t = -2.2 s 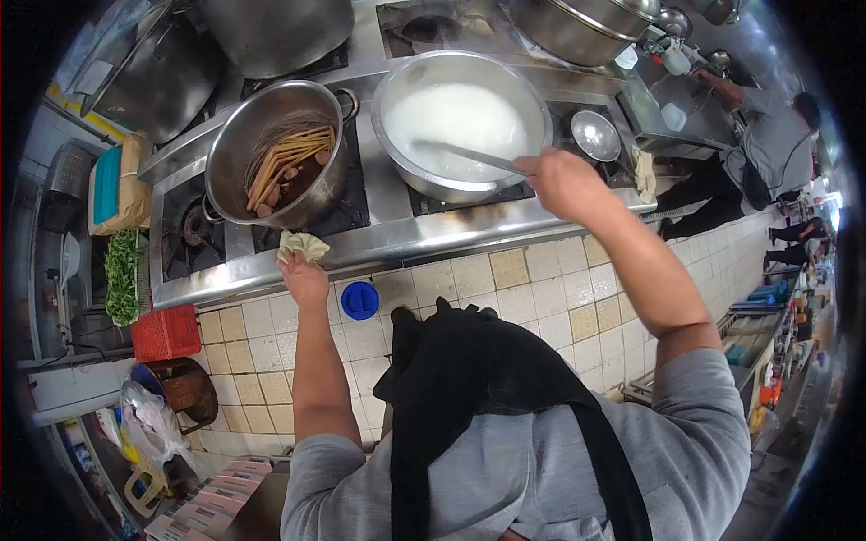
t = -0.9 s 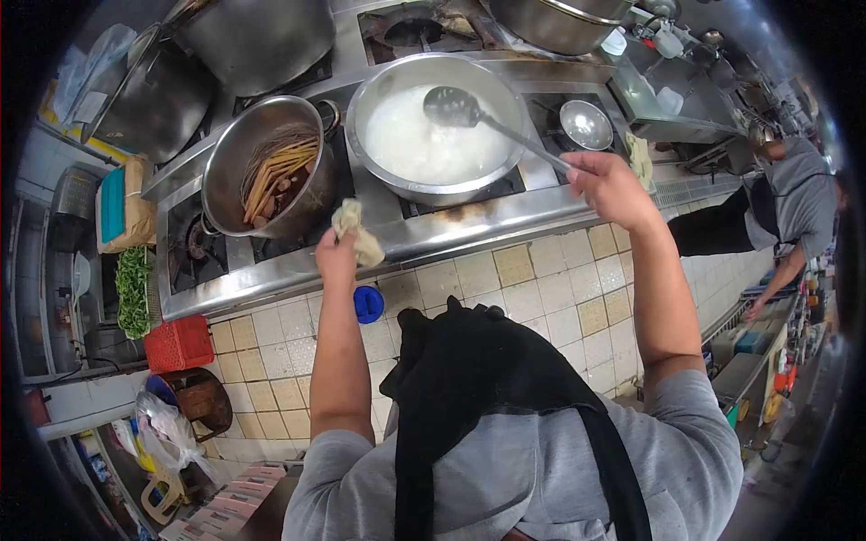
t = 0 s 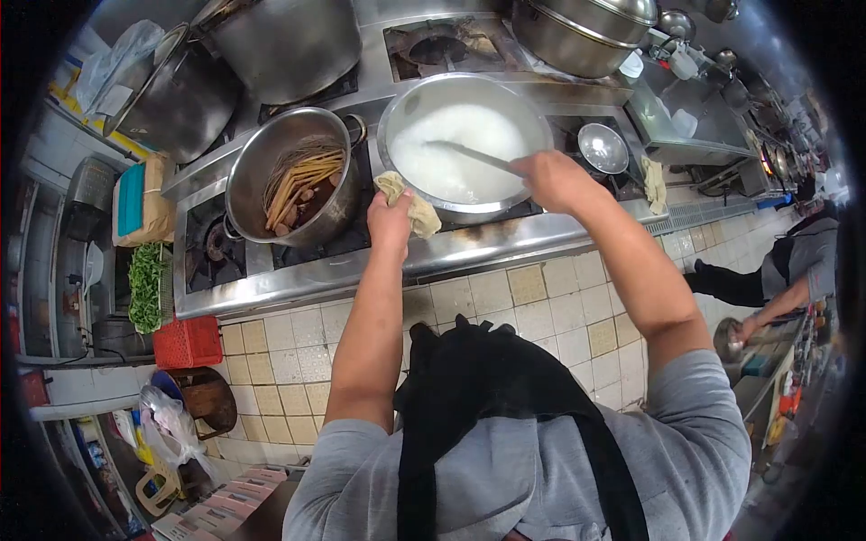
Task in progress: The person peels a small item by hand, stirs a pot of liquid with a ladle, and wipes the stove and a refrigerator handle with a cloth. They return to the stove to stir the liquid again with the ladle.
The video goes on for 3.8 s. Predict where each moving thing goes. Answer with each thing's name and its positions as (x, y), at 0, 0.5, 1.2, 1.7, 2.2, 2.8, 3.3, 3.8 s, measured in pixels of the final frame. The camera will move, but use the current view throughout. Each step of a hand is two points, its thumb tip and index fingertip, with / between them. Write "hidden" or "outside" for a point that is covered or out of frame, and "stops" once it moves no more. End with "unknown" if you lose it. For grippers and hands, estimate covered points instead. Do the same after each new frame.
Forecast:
long metal ladle: (487, 158) (510, 160) (513, 177) (508, 205) (542, 149) (493, 184) (504, 167) (538, 139)
pale yellow cloth: (409, 204) (411, 214) (314, 294) (265, 269) (270, 267) (292, 269) (379, 229) (401, 195)
left hand: (408, 191)/(403, 187) (413, 200)/(411, 199) (311, 285)/(306, 283) (264, 269)/(254, 263) (276, 269)/(262, 262) (302, 283)/(286, 274) (375, 236)/(369, 231) (402, 184)/(405, 184)
right hand: (538, 180)/(523, 172) (560, 190)/(546, 176) (551, 183)/(546, 185) (561, 236)/(550, 230) (564, 190)/(567, 173) (531, 209)/(518, 191) (543, 198)/(530, 181) (573, 149)/(571, 150)

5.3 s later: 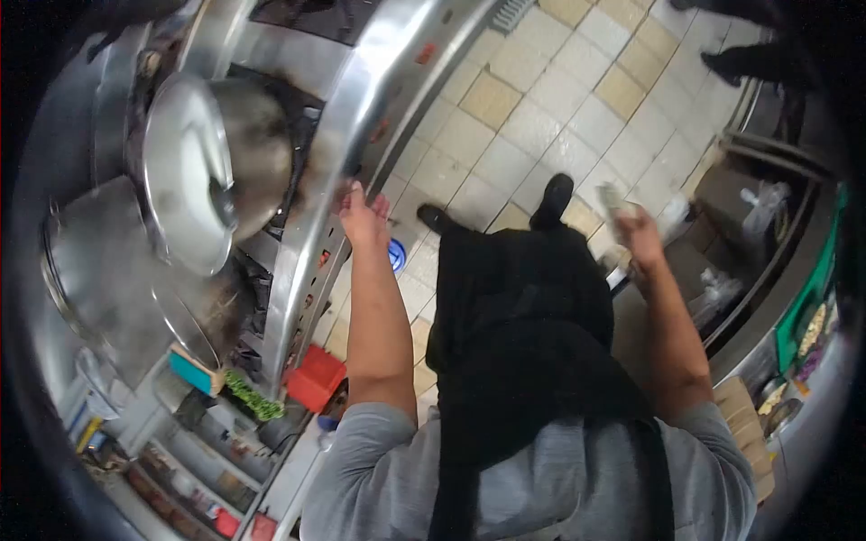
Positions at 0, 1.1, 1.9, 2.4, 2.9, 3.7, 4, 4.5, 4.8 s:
long metal ladle: (221, 200) hidden hidden hidden hidden (253, 137) (251, 120) (215, 128) (246, 193)
pale yellow cloth: (613, 206) (626, 249) (626, 245) (625, 252) (628, 228) (265, 308) (268, 305) (265, 346) (264, 342)
left hand: (357, 183)/(354, 187) (340, 202)/(343, 211) (338, 204)/(340, 210) (343, 199)/(345, 207) (398, 202)/(387, 210) (283, 308)/(267, 308) (279, 314)/(261, 312) (271, 352)/(267, 353) (270, 343)/(265, 346)
right hand: (620, 212)/(620, 209) (631, 250)/(632, 251) (629, 245)/(628, 250) (627, 251)/(627, 256) (636, 228)/(630, 225) (214, 248)/(203, 205) (202, 200)/(201, 175) (150, 203)/(138, 194) (173, 297)/(175, 278)

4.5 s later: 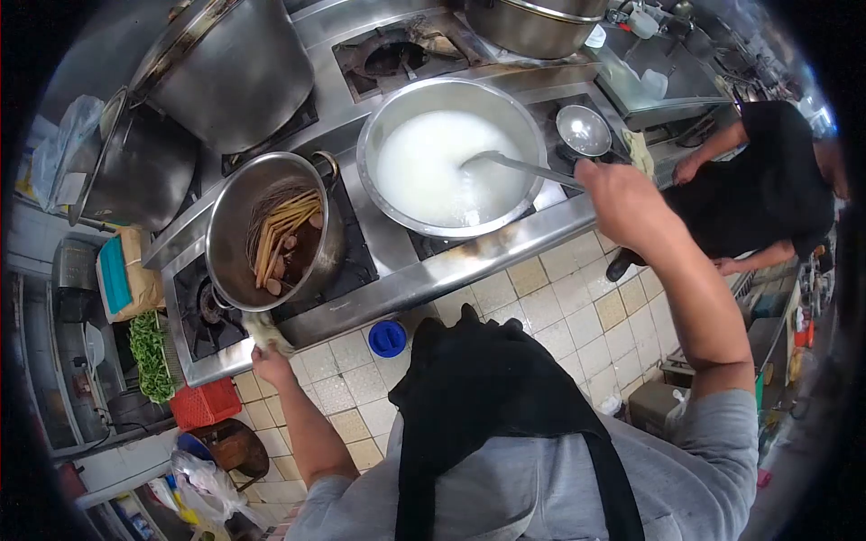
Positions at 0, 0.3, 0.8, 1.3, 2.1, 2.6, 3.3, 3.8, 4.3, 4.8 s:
long metal ladle: (528, 168) (501, 218) (471, 153) (481, 209) (524, 219) (474, 161) (519, 204) (487, 159) (474, 215) (511, 222)
left hand: (270, 342)/(259, 340) (267, 333)/(253, 331) (330, 377)/(313, 382) (345, 378)/(330, 382) (352, 370)/(338, 370) (369, 375)/(364, 373) (369, 370)/(369, 369) (364, 375)/(362, 374) (367, 373)/(367, 375) (368, 368)/(367, 369)
right hand: (607, 196)/(597, 180) (571, 235)/(552, 224) (519, 186)/(509, 169) (524, 219)/(521, 218) (597, 260)/(587, 242) (525, 189)/(518, 181) (576, 222)/(563, 211) (529, 196)/(531, 192) (513, 231)/(508, 231) (573, 262)/(561, 254)

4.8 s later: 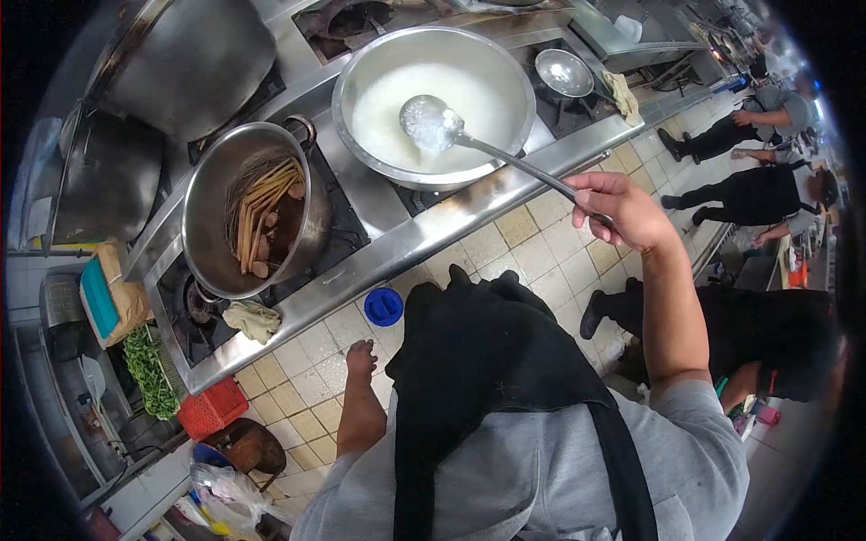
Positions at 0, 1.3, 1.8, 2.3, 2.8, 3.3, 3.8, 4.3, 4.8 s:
long metal ladle: (511, 160) (500, 86) (467, 147) (476, 103) (445, 136) (480, 138) (503, 159) (450, 103) (498, 134)
right hand: (583, 197)/(569, 190) (549, 116)/(546, 114) (543, 169)/(523, 158) (515, 142)/(514, 136) (467, 151)/(462, 156) (550, 174)/(534, 162) (572, 176)/(562, 166) (500, 129)/(487, 118) (561, 148)/(549, 134)

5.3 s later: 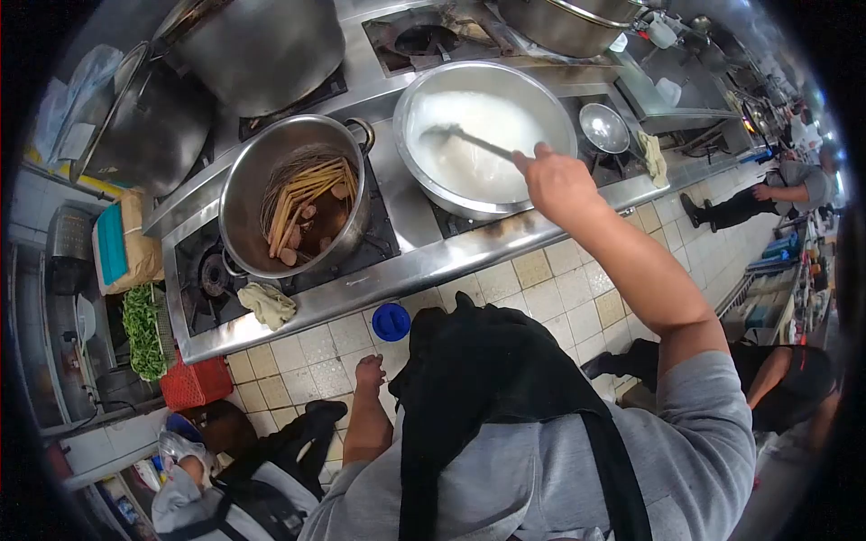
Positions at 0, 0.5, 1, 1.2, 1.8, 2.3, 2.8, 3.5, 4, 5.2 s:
long metal ladle: (484, 145) (569, 146) (515, 163) (534, 146) (525, 194) (577, 159) (517, 153) (566, 191) (585, 183) (590, 194)
left hand: (381, 355)/(377, 355) (393, 374)/(389, 368) (378, 348)/(376, 347) (377, 352)/(373, 352) (375, 358)/(369, 349) (378, 341)/(373, 341) (374, 357)/(372, 359) (399, 320)/(392, 318) (492, 283)/(476, 275) (484, 260)/(475, 260)
right hand: (535, 171)/(531, 167) (620, 160)/(618, 162) (566, 194)/(557, 178) (571, 188)/(569, 174) (564, 222)/(553, 218) (610, 224)/(608, 206) (538, 171)/(533, 168) (628, 217)/(620, 204) (633, 248)/(628, 225) (640, 260)/(638, 241)

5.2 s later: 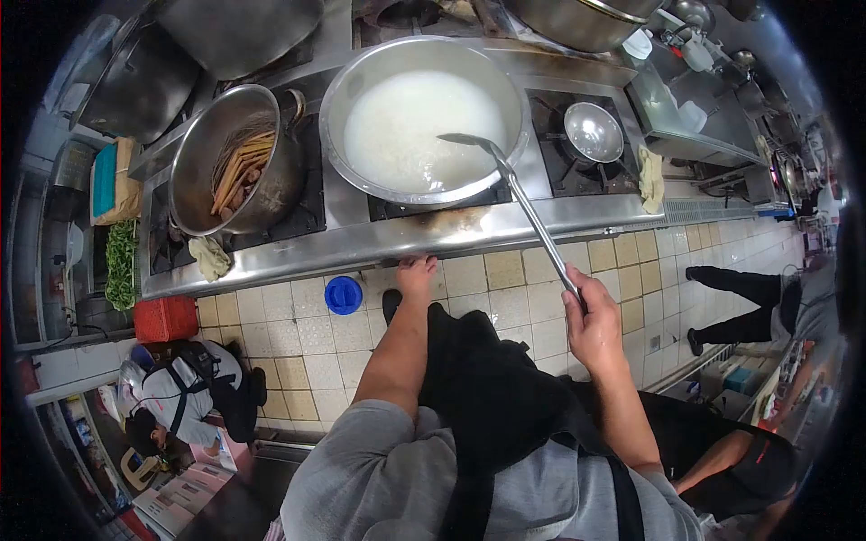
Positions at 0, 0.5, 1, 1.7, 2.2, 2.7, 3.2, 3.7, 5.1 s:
long metal ladle: (521, 197) (520, 195) (520, 196) (523, 203) (540, 206) (443, 177) (453, 125) (420, 198) (413, 146)
left hand: (424, 252)/(417, 250) (424, 255)/(420, 251) (427, 252)/(418, 247) (427, 252)/(415, 246) (427, 254)/(417, 248) (333, 375)/(331, 359) (294, 381)/(295, 373) (298, 365)/(301, 358) (307, 364)/(310, 360)
right hand: (573, 293)/(574, 268) (572, 294)/(573, 267) (574, 294)/(574, 268) (582, 297)/(581, 269) (621, 274)/(614, 246) (513, 208)/(502, 199) (497, 166)/(497, 160) (479, 221)/(473, 207) (472, 193)/(469, 182)

